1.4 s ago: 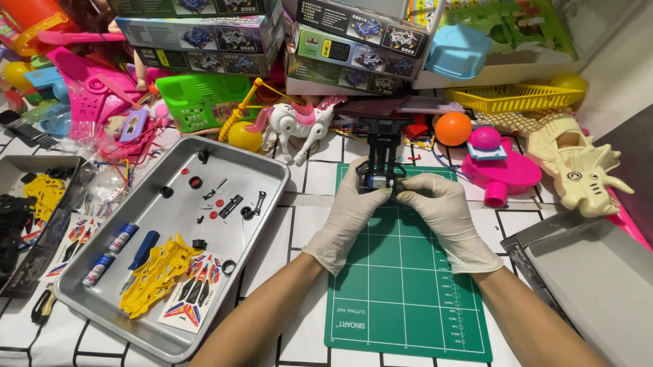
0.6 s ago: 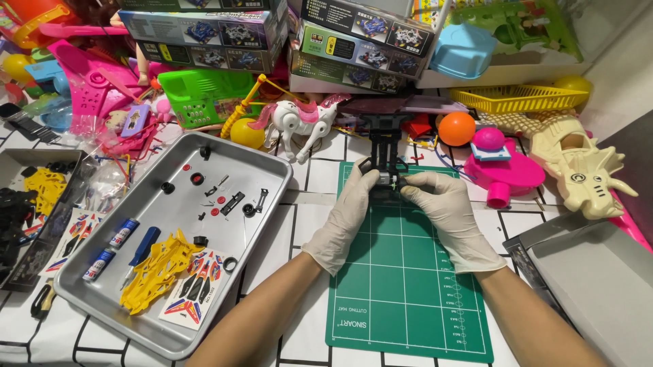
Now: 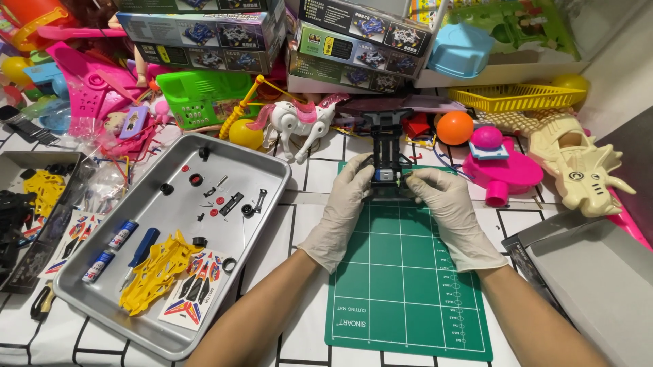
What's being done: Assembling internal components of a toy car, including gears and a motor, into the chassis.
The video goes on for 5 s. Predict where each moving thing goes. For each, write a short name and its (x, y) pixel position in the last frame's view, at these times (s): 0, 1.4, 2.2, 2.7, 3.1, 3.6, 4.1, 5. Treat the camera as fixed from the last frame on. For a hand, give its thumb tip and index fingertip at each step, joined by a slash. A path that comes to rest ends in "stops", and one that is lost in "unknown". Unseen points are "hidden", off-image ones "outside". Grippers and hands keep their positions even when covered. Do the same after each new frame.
left hand: (374, 166)/(376, 154) (379, 168)/(377, 158) (383, 171)/(377, 158) (385, 171)/(380, 158) (385, 172)/(379, 159) (386, 171)/(381, 159) (393, 174)/(387, 163) (397, 180)/(389, 162)

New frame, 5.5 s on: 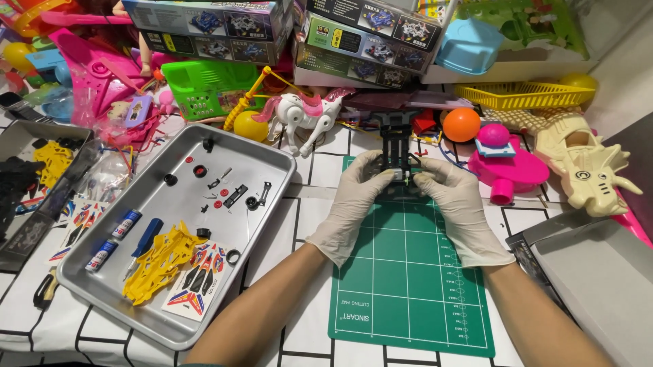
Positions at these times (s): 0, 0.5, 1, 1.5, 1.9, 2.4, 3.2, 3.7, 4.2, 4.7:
black toy car chassis with motor: (396, 154) (397, 153) (400, 155) (403, 157) (405, 155) (410, 149) (410, 152) (411, 154) (424, 146) (412, 151)
left hand: (397, 170)/(388, 154) (397, 171)/(389, 153) (399, 171)/(390, 154) (401, 174)/(392, 157) (404, 168)/(396, 156) (390, 169)/(385, 162) (248, 196)/(251, 181) (246, 190)/(243, 190) (384, 156)/(374, 138) (380, 174)/(383, 162)
right hand: (415, 174)/(420, 160) (416, 173)/(418, 159) (402, 181)/(408, 160) (423, 170)/(420, 162) (410, 176)/(415, 162) (414, 175)/(419, 159) (409, 180)/(417, 163) (409, 179)/(415, 163) (420, 168)/(423, 156) (413, 172)/(418, 159)

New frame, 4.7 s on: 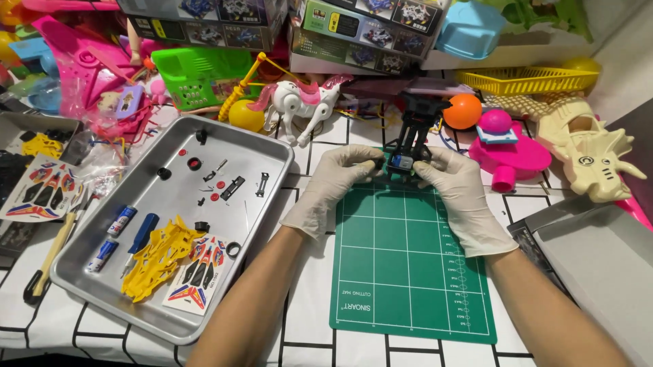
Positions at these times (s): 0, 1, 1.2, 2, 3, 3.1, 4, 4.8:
black toy car chassis with motor: (411, 141) (408, 143) (408, 144) (407, 146) (402, 150) stops
left hand: (379, 165)/(381, 153) (377, 170)/(382, 157) (381, 173)/(383, 160) (381, 172)/(383, 161) (379, 169)/(379, 163) (379, 168)/(378, 163) (379, 175)/(379, 168) (383, 179)/(377, 159)
right hand: (413, 163)/(417, 149) (409, 165)/(414, 151) (409, 166)/(413, 152) (414, 164)/(414, 154) (417, 175)/(412, 161) (417, 175)/(413, 163) (413, 174)/(415, 172) (410, 173)/(414, 171)

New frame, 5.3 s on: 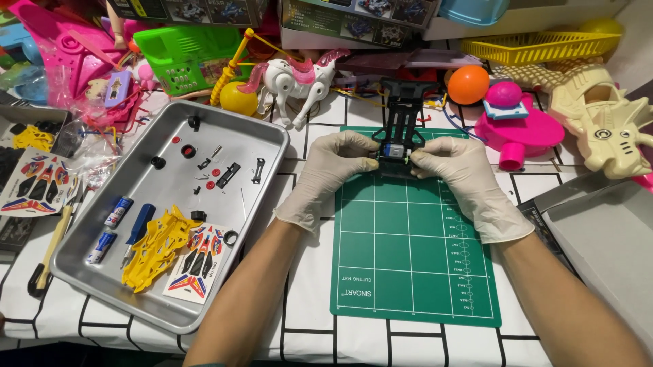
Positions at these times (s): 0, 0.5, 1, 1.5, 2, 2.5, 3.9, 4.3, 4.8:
left hand: (384, 167)/(379, 144) (381, 160)/(374, 141) (376, 149)/(375, 149) (377, 156)/(375, 150) (380, 157)/(377, 148) (385, 160)/(379, 143) stops

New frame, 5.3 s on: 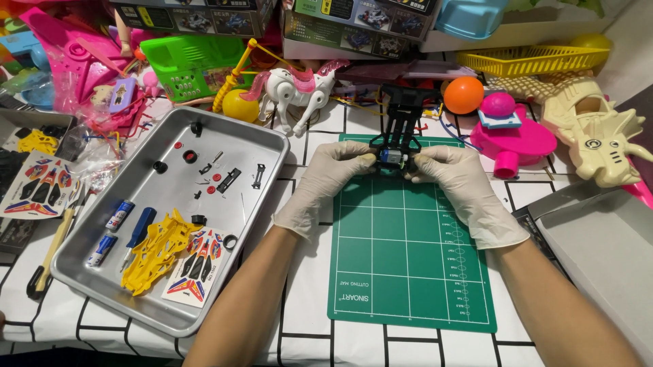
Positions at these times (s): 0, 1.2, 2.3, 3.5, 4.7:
black rubber tire ring: (230, 242) (230, 242) (230, 242) (219, 228) hidden
left hand: (379, 165)/(377, 153) (376, 156)/(373, 148) (371, 156)/(371, 153) (216, 240)/(220, 234) (372, 157)/(374, 137)
right hand: (413, 156)/(411, 157) (405, 167)/(409, 157) (405, 165)/(408, 154) (407, 166)/(409, 155) (414, 155)/(417, 143)

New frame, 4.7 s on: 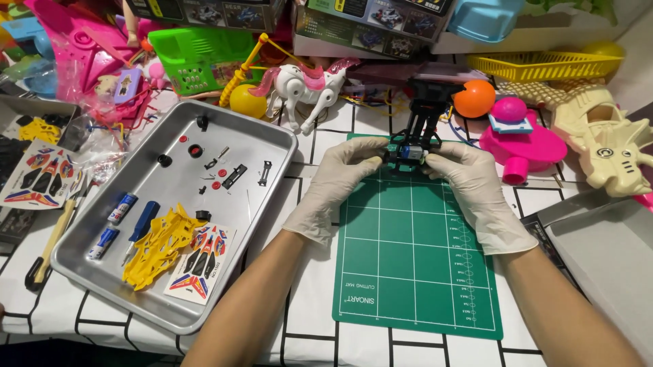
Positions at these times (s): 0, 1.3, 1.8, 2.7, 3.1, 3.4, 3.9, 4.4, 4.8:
black toy car chassis with motor: (419, 131) (411, 134) (409, 138) (408, 137) (414, 132) (418, 134) (417, 144) (421, 133) (417, 136)
left hand: (383, 159)/(386, 138) (387, 160)/(377, 154) (381, 163)/(376, 161) (384, 163)/(376, 159) (390, 167)/(376, 156) (388, 158)/(388, 149) (390, 171)/(386, 163) (399, 163)/(393, 147) (393, 167)/(386, 148)
right hand: (424, 158)/(428, 146) (415, 167)/(422, 157) (413, 171)/(421, 160) (413, 170)/(421, 160) (420, 161)/(424, 155) (424, 162)/(427, 155) (422, 171)/(426, 163) (426, 160)/(429, 154) (422, 163)/(427, 158)

